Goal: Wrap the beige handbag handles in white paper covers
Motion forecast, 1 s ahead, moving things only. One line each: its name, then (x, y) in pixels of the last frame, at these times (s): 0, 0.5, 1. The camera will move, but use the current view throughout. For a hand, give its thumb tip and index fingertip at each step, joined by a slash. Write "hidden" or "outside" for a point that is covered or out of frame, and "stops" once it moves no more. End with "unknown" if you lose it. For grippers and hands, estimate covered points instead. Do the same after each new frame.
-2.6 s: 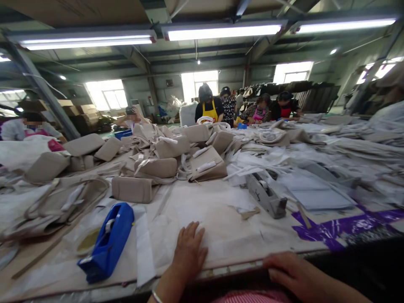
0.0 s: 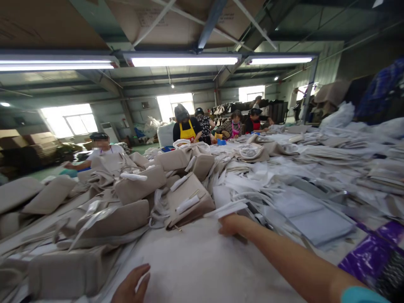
left hand: (147, 276)/(150, 269) (191, 230)/(193, 232) (183, 210)/(184, 210)
right hand: (220, 233)/(220, 229) (223, 227)/(217, 226) (214, 219)/(212, 215)

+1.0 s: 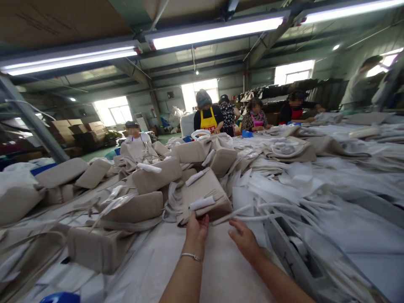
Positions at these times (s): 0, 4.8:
beige handbag: (205, 196) outside
left hand: (196, 210)/(197, 210) outside
right hand: (231, 229)/(229, 222) (244, 262)/(241, 260)

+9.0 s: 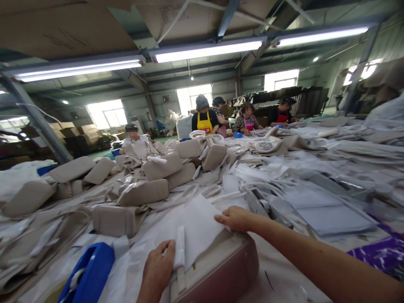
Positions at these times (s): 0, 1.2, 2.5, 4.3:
beige handbag: (211, 259) (209, 263) (227, 268) (210, 288)
white paper sheet: (194, 226) (198, 230) (220, 244) (213, 253)
beige handbag strap: hidden (189, 195) (189, 195) (201, 180)
left hand: (173, 242)/(177, 244) (176, 246)/(172, 239) (190, 227)/(189, 219) (211, 212)/(206, 211)
right hand: (214, 218)/(226, 229) (228, 225)/(231, 232) (231, 212)/(228, 208) unknown

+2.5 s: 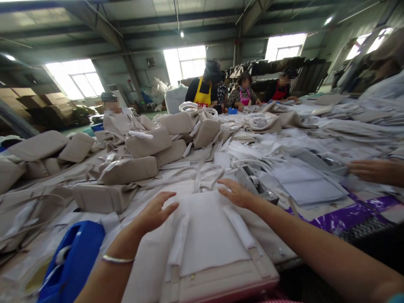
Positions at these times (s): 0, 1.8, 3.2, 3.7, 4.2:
beige handbag: (216, 257) (196, 276) (196, 276) (196, 276) hidden
white paper sheet: (210, 229) (201, 240) (201, 240) (201, 240) hidden
beige handbag strap: (201, 175) (190, 158) (161, 170) (125, 174) (152, 196)
left hand: (178, 206)/(177, 197) (201, 189)/(195, 189) (162, 207)/(169, 211) (133, 182)/(141, 183) (152, 224)/(159, 233)

